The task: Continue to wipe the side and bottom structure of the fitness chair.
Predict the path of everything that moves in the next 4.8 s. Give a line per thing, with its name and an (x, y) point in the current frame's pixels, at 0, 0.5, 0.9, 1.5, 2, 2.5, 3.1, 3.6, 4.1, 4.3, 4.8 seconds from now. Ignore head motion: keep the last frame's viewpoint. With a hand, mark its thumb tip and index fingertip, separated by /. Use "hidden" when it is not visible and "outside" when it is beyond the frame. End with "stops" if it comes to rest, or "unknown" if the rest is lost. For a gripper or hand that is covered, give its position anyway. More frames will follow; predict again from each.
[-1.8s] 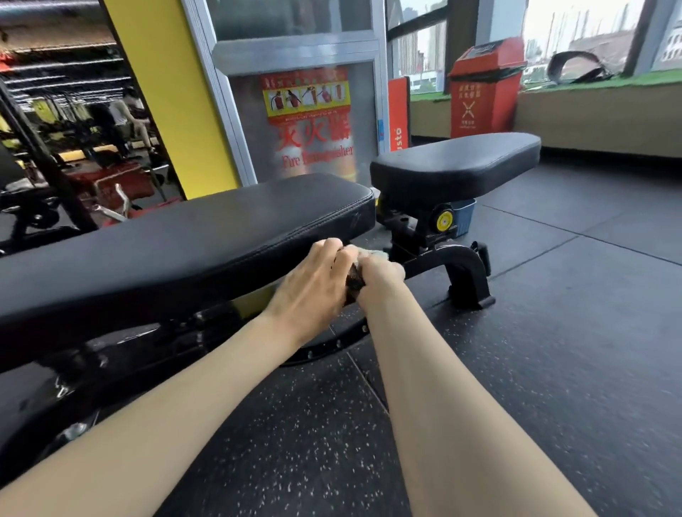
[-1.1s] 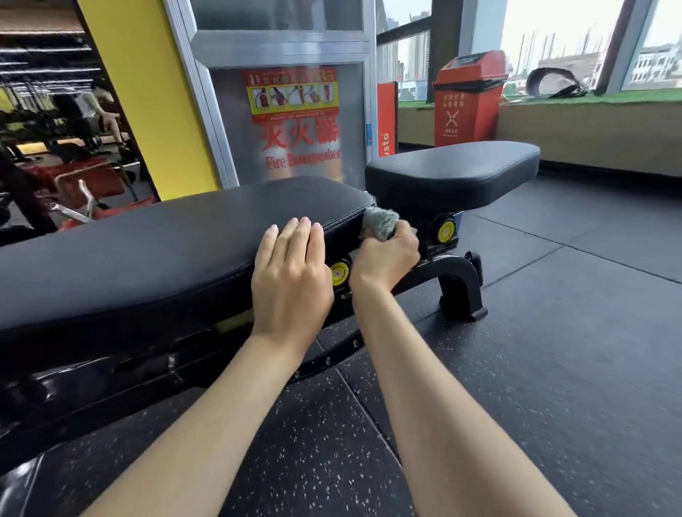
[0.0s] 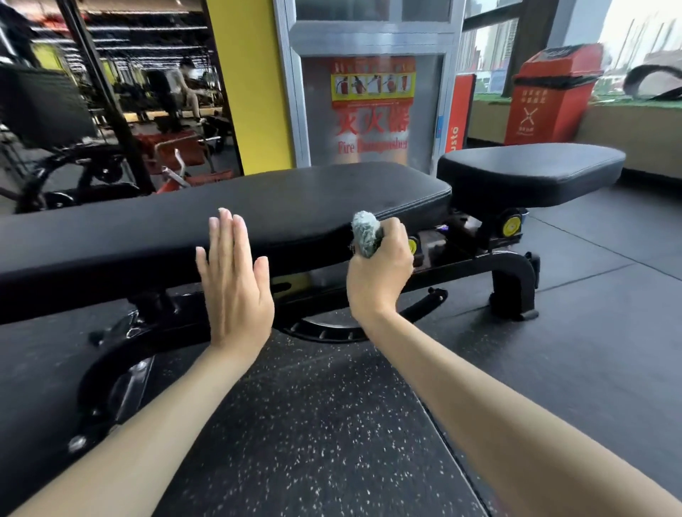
light green cleaning cloth: (365, 232) (299, 261) (234, 237) (212, 220) (190, 209) (199, 207) (281, 210) (301, 205) (344, 199) (323, 206) (302, 204)
left hand: (255, 255)/(230, 215) (212, 313)/(176, 253) (180, 309)/(153, 252) (127, 323)/(84, 256) (66, 339)/(22, 265) (69, 334)/(31, 261) (212, 205)/(200, 163) (235, 200)/(234, 178) (235, 190)/(242, 182) (238, 192)/(243, 182) (217, 201)/(237, 179)
right hand: (374, 257)/(374, 242) (306, 284)/(299, 266) (259, 263)/(242, 226) (239, 237)/(231, 225) (206, 232)/(204, 214) (211, 233)/(212, 217) (304, 229)/(288, 221) (314, 222)/(304, 211) (352, 220)/(339, 207) (336, 223)/(325, 208) (320, 217)/(312, 211)

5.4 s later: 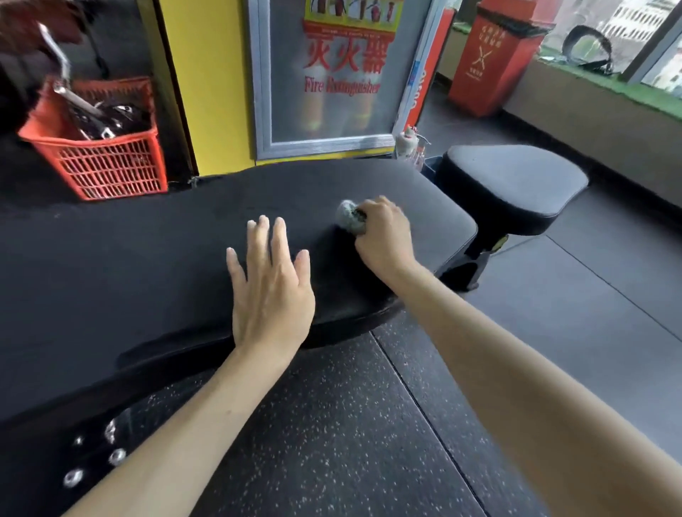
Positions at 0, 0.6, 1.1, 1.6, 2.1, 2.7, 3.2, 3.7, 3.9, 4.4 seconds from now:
light green cleaning cloth: (351, 217) (368, 213) (328, 198) (287, 199) (227, 210) outside outside outside outside outside
left hand: (298, 252)/(275, 220) (271, 251)/(246, 239) (258, 293)/(247, 262) (253, 271)/(247, 244) (105, 302)/(97, 273) outside outside outside outside outside
right hand: (369, 235)/(361, 223) (392, 235)/(379, 221) (351, 216)/(340, 199) (303, 217)/(299, 202) (238, 235)/(234, 210) (4, 328)/(11, 292) (165, 272)/(152, 242) (81, 319)/(102, 233) (36, 329)/(60, 234) outside

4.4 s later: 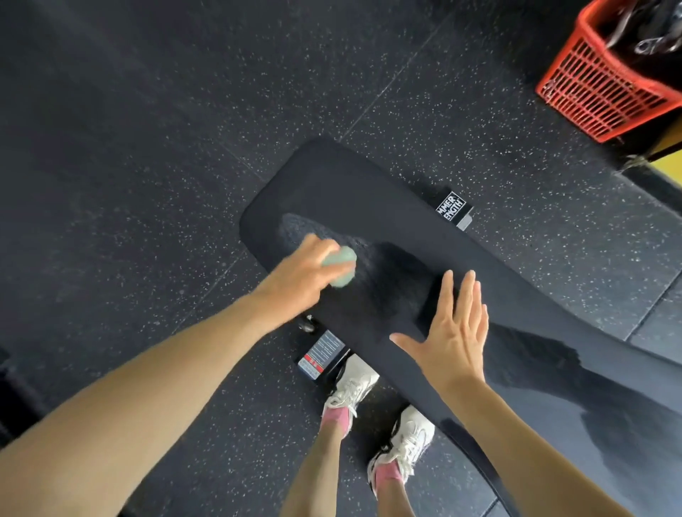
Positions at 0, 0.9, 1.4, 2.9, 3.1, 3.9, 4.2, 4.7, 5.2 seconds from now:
light green cleaning cloth: (340, 267) (303, 162) (328, 166) (472, 241) (506, 267) (344, 270) (428, 376) (298, 257) (290, 212)
left hand: (305, 278)/(340, 271) (281, 186)/(303, 156) (313, 199)/(333, 167) (459, 257)/(475, 255) (474, 292)/(513, 280) (317, 300)/(351, 268) (381, 376)/(426, 376) (263, 274)/(299, 257) (301, 233)/(307, 221)
right hand: (390, 326)/(455, 269) (383, 318)/(454, 237) (491, 310)/(505, 317) (528, 360)/(564, 336) (525, 380)/(560, 354) (491, 420)/(533, 399) (468, 409)/(515, 391) (453, 384)/(506, 381) (452, 380)/(508, 383)

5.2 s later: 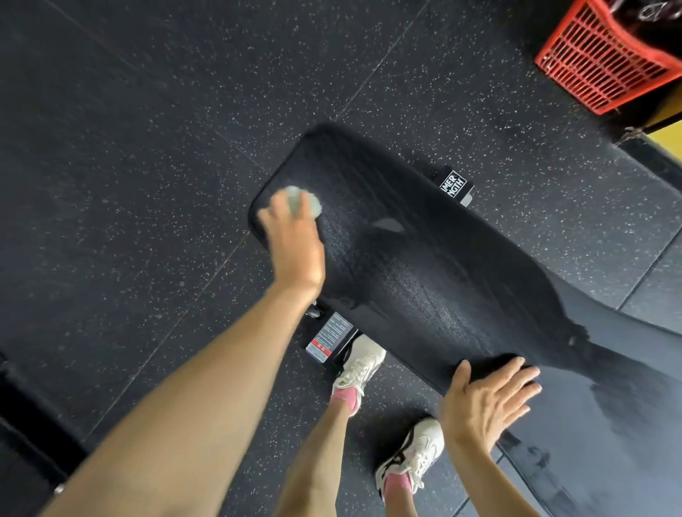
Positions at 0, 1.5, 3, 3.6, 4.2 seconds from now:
light green cleaning cloth: (302, 203) (424, 339) (534, 358) (649, 399) (584, 300)
left hand: (314, 224)/(319, 211) (440, 363)/(434, 352) (514, 390)/(544, 355) (629, 407)/(655, 403) (554, 339)/(590, 293)
right hand: (468, 361)/(521, 361) (495, 377)/(532, 361) (654, 462)/outside (676, 446)/outside outside

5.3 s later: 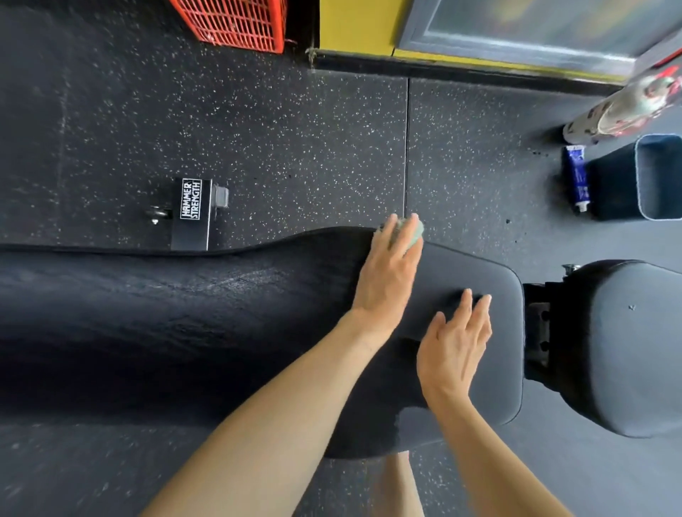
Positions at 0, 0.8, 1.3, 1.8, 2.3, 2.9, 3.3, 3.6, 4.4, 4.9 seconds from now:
light green cleaning cloth: (405, 230) (452, 265) (423, 262) (426, 280) (448, 339) (432, 380) (415, 384) (406, 393) (395, 385) (379, 372)
left hand: (388, 270)/(415, 237) (436, 296)/(448, 258) (429, 276)/(433, 260) (436, 295)/(441, 295) (448, 346)/(429, 307) (429, 393)/(435, 361) (396, 357)/(419, 372) (412, 395)/(409, 385) (385, 402)/(390, 390) (345, 376)/(350, 371)
right hand: (443, 316)/(471, 292) (545, 364)/(532, 327) (538, 361)/(512, 331) (537, 352)/(536, 311) (490, 336)/(477, 313) (439, 376)/(444, 355) (448, 334)/(432, 355) (416, 391)/(412, 374) (406, 369)/(428, 375) (429, 371)/(415, 348)

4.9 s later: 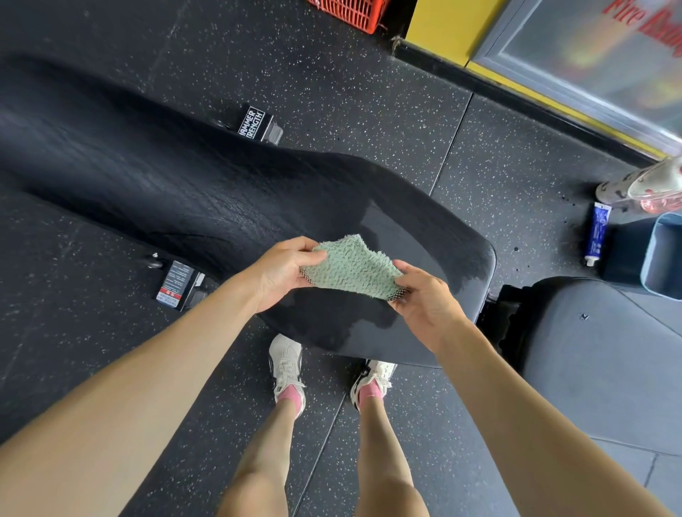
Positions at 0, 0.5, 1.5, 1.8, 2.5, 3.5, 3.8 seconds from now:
light green cleaning cloth: (353, 268) (337, 289) (350, 270) (337, 269) (354, 300) (339, 262) (334, 271)
left hand: (326, 256)/(331, 255) (338, 271)/(335, 273) (306, 240)/(307, 241) (301, 227)/(309, 237) (358, 309)/(368, 311) (316, 236)/(314, 227) (314, 230)/(300, 214)
right hand: (393, 282)/(388, 265) (348, 284)/(355, 269) (408, 273)/(408, 273) (410, 283)/(397, 281) (367, 298)/(364, 253) (357, 267)/(352, 267) (367, 250)/(367, 240)

